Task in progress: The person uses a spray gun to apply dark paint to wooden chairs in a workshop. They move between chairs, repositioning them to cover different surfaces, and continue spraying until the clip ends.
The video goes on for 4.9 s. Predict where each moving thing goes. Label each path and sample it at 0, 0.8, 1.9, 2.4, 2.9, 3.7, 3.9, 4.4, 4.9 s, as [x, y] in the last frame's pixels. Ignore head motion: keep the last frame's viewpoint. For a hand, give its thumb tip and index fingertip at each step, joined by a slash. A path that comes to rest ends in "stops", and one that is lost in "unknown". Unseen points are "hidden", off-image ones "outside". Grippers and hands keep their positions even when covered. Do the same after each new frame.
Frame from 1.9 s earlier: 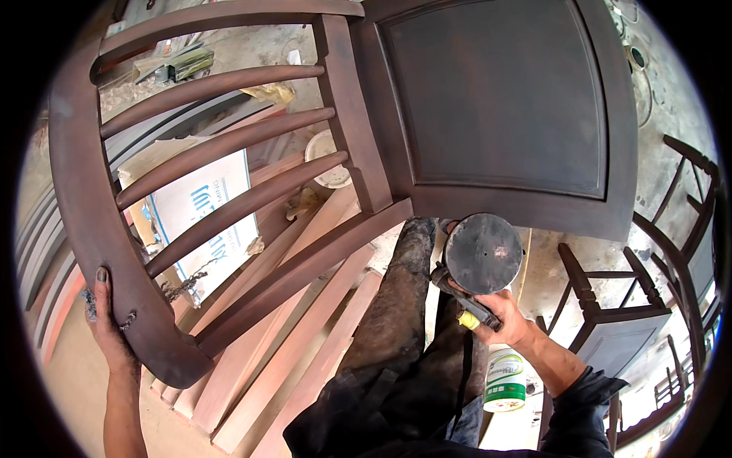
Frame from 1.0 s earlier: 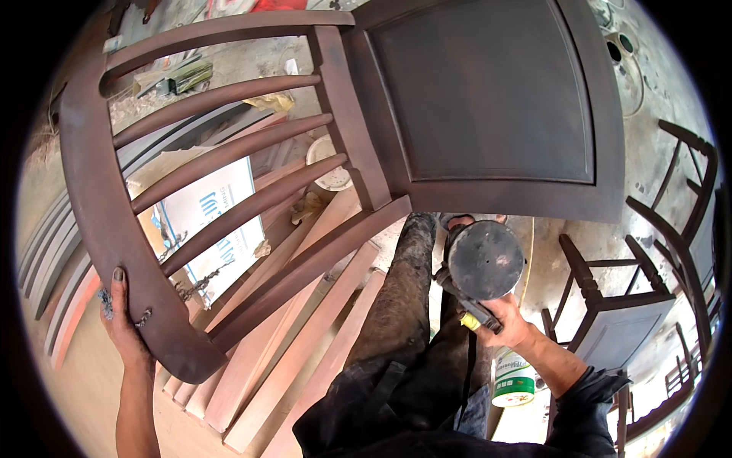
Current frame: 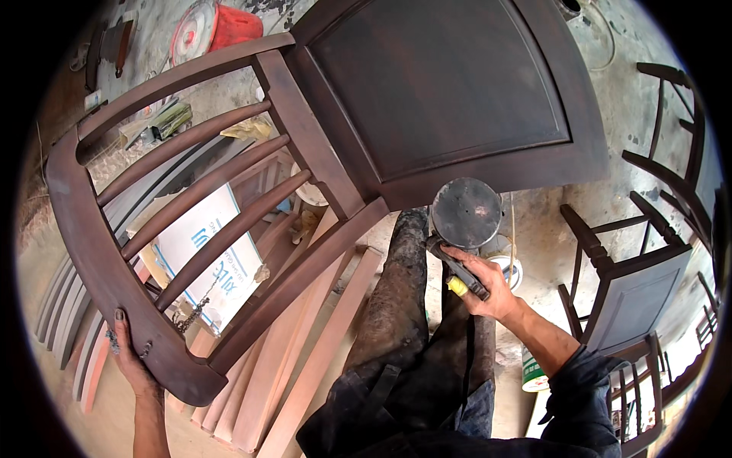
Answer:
spray gun with black cup: [461, 243] [457, 265] outside hidden hidden hidden hidden hidden hidden
dark brown wooden chair: [326, 137] [340, 119] [386, 87] [406, 109] [468, 45] [468, 45] [468, 45] [468, 45] [371, 95]
blue-grey rag wad: [113, 340] [126, 329] hidden [162, 263] [534, 242] [575, 192] [570, 235] [551, 164] [152, 322]
beige air hose: [511, 229] [511, 229] [511, 229] [511, 229] [562, 257] [589, 260] [575, 298] [666, 402] [666, 402]
left hand: [115, 319]/[124, 308] [129, 310]/[136, 296] [117, 183]/[127, 160] [203, 302]/[207, 208] [578, 235]/[548, 237] [589, 169]/[598, 186] [584, 218]/[590, 233] [582, 164]/[567, 142] [130, 258]/[94, 237]
right hand: [463, 289]/[451, 260] [462, 317]/[453, 275] outside unknown

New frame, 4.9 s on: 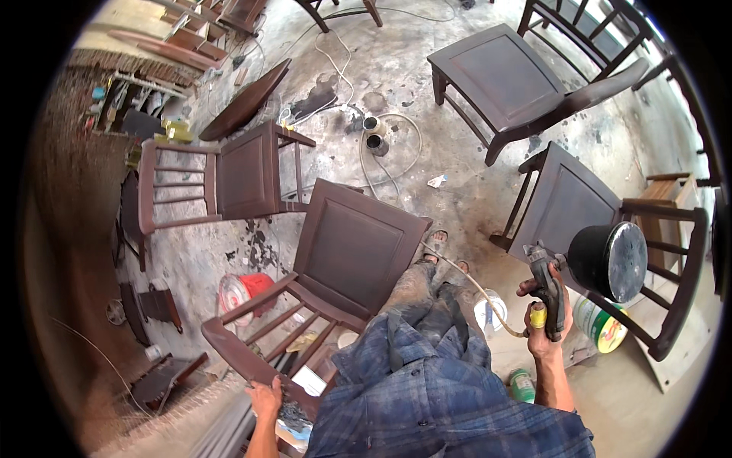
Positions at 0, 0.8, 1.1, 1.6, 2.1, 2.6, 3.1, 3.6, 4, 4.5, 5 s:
spray gun with black cup: [570, 277] [543, 245] [534, 223] [529, 183] [528, 184] [574, 146] hidden hidden hidden [674, 357] [637, 435]
dark brown wooden chair: [334, 292] [331, 306] [334, 307] [332, 307] [331, 309] [331, 300] [337, 297] [333, 283] stops
blue-grey rag wad: [292, 410] [294, 418] [298, 419] [297, 418] [296, 419] [317, 388] [346, 344] [383, 284] [446, 235] [435, 151] [457, 191]
beige air hose: [463, 273] [470, 283] [458, 269] [452, 273] [447, 268] [445, 269] [435, 297] [568, 233] [479, 259] [452, 183] [474, 218]
left hand: [277, 378]/[253, 383] [276, 405]/[269, 404] [281, 407]/[271, 404] [281, 398]/[273, 397] [279, 400]/[272, 400] [277, 401]/[270, 400] [282, 387]/[273, 387] [390, 263]/[386, 267] [439, 219]/[451, 220] [445, 125]/[447, 121] [471, 168]/[467, 170]
right hand: [537, 303]/[548, 267] [525, 273]/[526, 249] [524, 255]/[520, 229] [521, 222]/[512, 191] [517, 219]/[510, 190] [543, 193]/[545, 140] unknown

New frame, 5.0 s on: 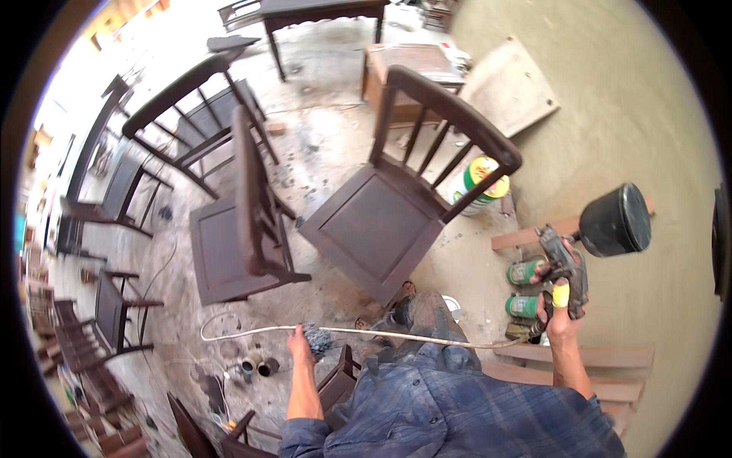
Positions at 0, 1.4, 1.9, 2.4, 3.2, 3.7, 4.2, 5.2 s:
spray gun with black cup: [581, 252] [572, 17] outside outside outside [347, 93] [286, 109] [378, 301]
dark brown wooden chair: [395, 206] [395, 206] [398, 192] [406, 196] [421, 270] [421, 270] [421, 270] [423, 279]
blue-grey rag wad: [317, 340] [364, 89] [481, 175] [500, 179] [511, 345] [521, 293] [525, 235] [527, 226]
beige air hose: [343, 331] [413, 103] [394, 111] [311, 128] [373, 171] [427, 211] [331, 245] [324, 310]
left hand: [300, 324]/[302, 323] [346, 58]/[355, 67] [472, 159]/[467, 166] [507, 171]/[482, 179] [505, 363]/[502, 376] [495, 215]/[493, 217] [525, 246]/[529, 255] [514, 237]/[528, 248]
right hand: [560, 278]/[565, 242] [578, 26]/[561, 12] outside outside outside [383, 101]/[351, 118] [318, 107]/[299, 122] [391, 276]/[390, 289]

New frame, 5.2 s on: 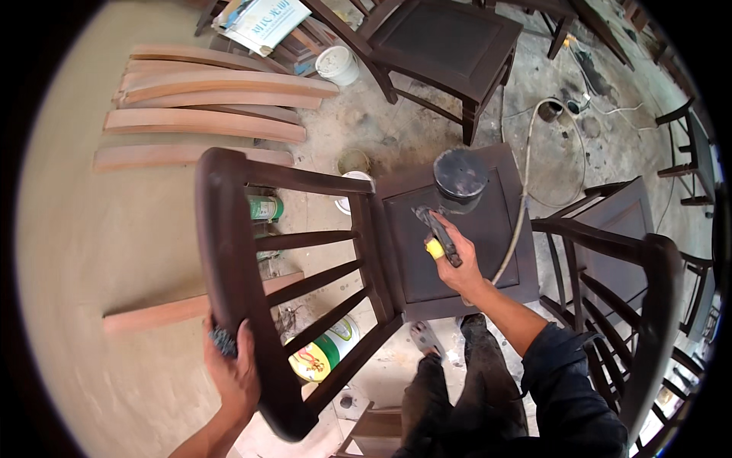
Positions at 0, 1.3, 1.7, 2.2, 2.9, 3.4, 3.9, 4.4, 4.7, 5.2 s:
spray gun with black cup: [448, 208] [413, 190] [411, 186] [411, 188] [411, 201] [409, 190] [407, 189] [409, 199] [409, 180] [411, 196]
beige air hose: [526, 189] [524, 203] [522, 201] stops
left hand: [243, 325]/[222, 306] [202, 397]/[185, 373] [198, 405]/[177, 380] [202, 391]/[188, 369] [200, 388]/[188, 365] [197, 389]/[186, 370] [193, 384]/[173, 374] [193, 382]/[170, 372] [191, 383]/[164, 371] [182, 391]/[161, 378]
right hand: [432, 248]/[433, 228] [410, 224]/[407, 204] [408, 218]/[405, 198] [408, 222]/[406, 202] [415, 237]/[409, 218] [410, 224]/[406, 205] [410, 224]/[404, 201] [413, 234]/[408, 218] [408, 215]/[405, 194] [413, 230]/[408, 208]

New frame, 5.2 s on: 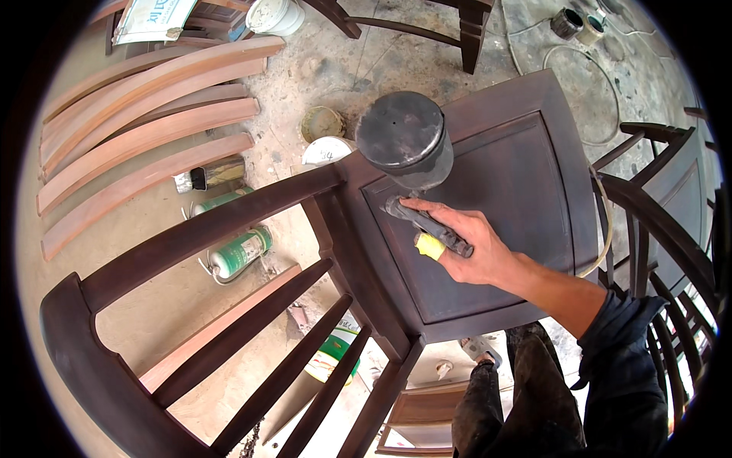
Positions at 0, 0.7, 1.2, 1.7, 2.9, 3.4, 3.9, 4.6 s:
spray gun with black cup: [412, 183] [417, 189] [425, 192] [491, 341] [483, 363] stops
dark brown wooden chair: [373, 266] [371, 259] [368, 259] [394, 303] [377, 273] [379, 273] [370, 261] [370, 259]
blue-grey rag wad: hidden hidden hidden outside [125, 453] outside [116, 449] [119, 454]
beige air hose: [604, 197] [614, 225] [618, 239] [570, 359] [551, 357] stops
left hand: outside outside outside outside/[163, 439] [134, 445]/[125, 411] outside/[132, 422] [125, 441]/[119, 407] [128, 444]/[125, 411]
right hand: [424, 243]/[411, 208] [431, 253]/[417, 215] [438, 256]/[422, 214] [489, 380]/[485, 360] [484, 390]/[479, 376] stops

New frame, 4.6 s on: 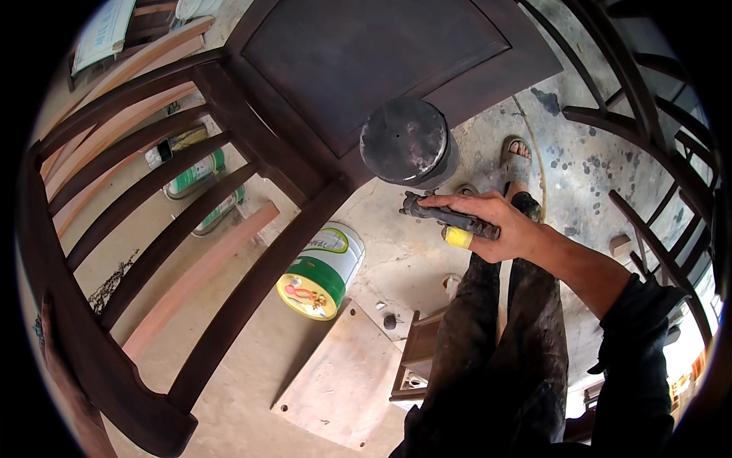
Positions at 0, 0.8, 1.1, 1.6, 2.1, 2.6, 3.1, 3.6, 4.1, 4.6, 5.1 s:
spray gun with black cup: [426, 183] [434, 196] [426, 185] [419, 184] [410, 170] [457, 215] [448, 164] [511, 232] [640, 329] [675, 385] hidden
dark brown wooden chair: [272, 120] [273, 122] [272, 119] [272, 121] [275, 121] [274, 114] [244, 136] [237, 163] [248, 132] [212, 144] [212, 144]
blue-grey rag wad: [39, 329] [40, 331] [41, 328] [40, 329] [39, 330] [40, 321] [40, 322] [56, 299] [59, 380] hidden hidden
beige air hose: [535, 155] [552, 161] [553, 161] [552, 169] [553, 169] [539, 160] [510, 152] [554, 251] [574, 337] [628, 388] [672, 307]
left hand: [43, 313]/[55, 296] [44, 317]/[52, 296] [45, 310]/[56, 293] [43, 306]/[57, 296] [43, 306]/[56, 293] [46, 301]/[58, 288] [50, 287]/[64, 281] [60, 278]/[69, 274] [70, 246]/[57, 240] unknown
right hand: [455, 235]/[428, 204] [464, 245]/[437, 216] [456, 238]/[431, 207] [451, 237]/[423, 207] [438, 230]/[414, 197] [476, 266]/[461, 243] [466, 229]/[449, 207] [508, 289]/[492, 253] [601, 363]/[613, 321] [643, 401]/[664, 376] [702, 334]/[711, 299]

